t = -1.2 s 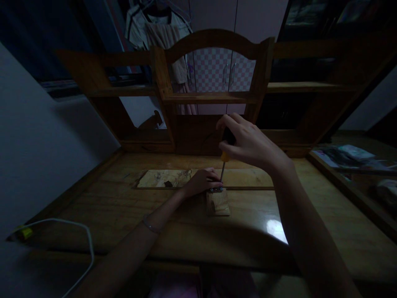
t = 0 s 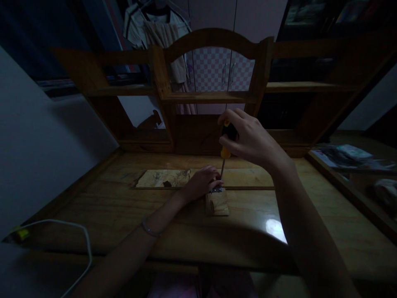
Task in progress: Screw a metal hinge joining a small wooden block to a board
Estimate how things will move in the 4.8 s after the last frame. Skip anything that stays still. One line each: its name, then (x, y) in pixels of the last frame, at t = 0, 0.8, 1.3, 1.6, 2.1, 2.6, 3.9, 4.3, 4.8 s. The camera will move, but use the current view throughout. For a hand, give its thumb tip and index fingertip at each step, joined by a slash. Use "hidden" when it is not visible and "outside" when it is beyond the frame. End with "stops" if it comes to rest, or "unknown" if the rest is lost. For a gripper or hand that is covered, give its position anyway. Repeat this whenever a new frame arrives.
yellow and black screwdriver: (227, 146) (270, 104) (303, 101) (286, 109) (243, 149) (218, 160) (216, 159) (216, 157) (217, 155)
left hand: (223, 183)/(219, 181) (198, 158)/(197, 159) (127, 173)/(126, 172) (148, 158)/(145, 159) (213, 195)/(213, 186) stops
right hand: (226, 137)/(219, 127) (274, 98)/(280, 67) (311, 87)/(324, 46) (292, 97)/(298, 68) (245, 141)/(238, 131) (219, 155)/(214, 147) (220, 157)/(210, 148) (222, 156)/(211, 147) (223, 153)/(212, 145)

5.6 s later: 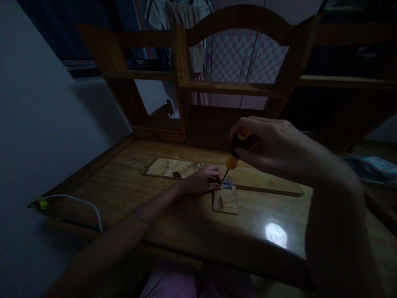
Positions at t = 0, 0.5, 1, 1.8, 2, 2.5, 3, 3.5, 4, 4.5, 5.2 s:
right hand: (244, 151)/(232, 143) (243, 152)/(233, 144) (249, 149)/(237, 139) (245, 152)/(232, 144) (245, 153)/(233, 145) (246, 155)/(235, 148) (228, 146)/(222, 139) (228, 149)/(222, 138) (228, 150)/(223, 138) (230, 150)/(219, 135) (228, 147)/(221, 138)

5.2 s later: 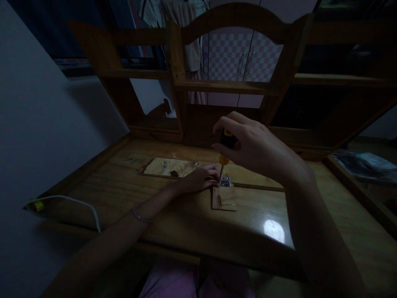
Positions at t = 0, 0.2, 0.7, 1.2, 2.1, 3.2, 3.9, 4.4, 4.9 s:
yellow and black screwdriver: (226, 149) (228, 149) (223, 133) (224, 135) (225, 135) (225, 137) (227, 136) stops
small wooden block with metal hinge: (225, 197) (225, 197) (224, 183) (225, 185) stops
left hand: (220, 185)/(219, 184) (221, 185)/(219, 183) (218, 172)/(218, 170) (219, 175)/(218, 173) (220, 175)/(218, 174) (216, 165)/(218, 167) (213, 183)/(228, 168) (215, 181)/(220, 173) (216, 184)/(226, 173)
right hand: (223, 145)/(216, 137) (224, 143)/(218, 135) (219, 138)/(208, 109) (220, 133)/(213, 106) (220, 129)/(215, 108) (223, 130)/(218, 120) (226, 129)/(222, 121) (227, 129)/(224, 121) (227, 129)/(225, 120)

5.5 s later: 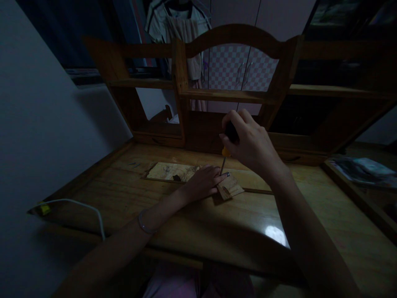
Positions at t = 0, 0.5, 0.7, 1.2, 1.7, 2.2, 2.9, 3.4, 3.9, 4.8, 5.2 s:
left hand: (218, 189)/(227, 176) (219, 186)/(227, 183) (219, 188)/(227, 184) (221, 178)/(219, 168) (221, 180)/(222, 176) stops
right hand: (226, 136)/(224, 129) (228, 135)/(226, 128) (227, 135)/(225, 129) (230, 138)/(225, 128) (227, 136)/(224, 124) (225, 138)/(219, 123) (225, 137)/(221, 120) (224, 138)/(219, 121) (226, 139)/(218, 117) (227, 138)/(220, 118) (224, 138)/(224, 121)

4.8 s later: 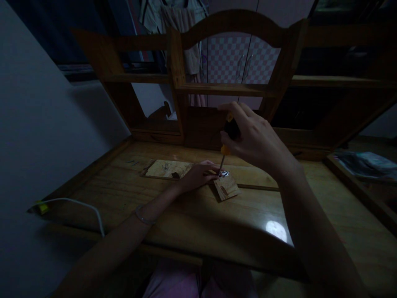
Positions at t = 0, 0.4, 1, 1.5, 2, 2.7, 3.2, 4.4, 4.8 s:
right hand: (225, 133)/(218, 112) (222, 133)/(222, 114) (225, 129)/(221, 106) (222, 135)/(222, 119) (229, 136)/(220, 116) (228, 134)/(217, 120) (227, 134)/(217, 119) (229, 133)/(221, 124) (227, 134)/(219, 121)

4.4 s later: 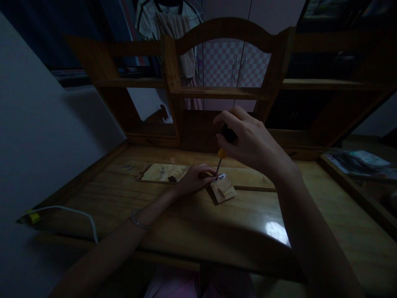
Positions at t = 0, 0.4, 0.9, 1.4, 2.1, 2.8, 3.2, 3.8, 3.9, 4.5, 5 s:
right hand: (223, 137)/(215, 127) (221, 138)/(213, 125) (223, 136)/(213, 123) (225, 133)/(219, 126) (225, 134)/(215, 118) (223, 140)/(214, 120) (221, 143)/(210, 126) (219, 143)/(205, 123) (220, 144)/(204, 123) (218, 141)/(205, 123) (218, 141)/(204, 125)

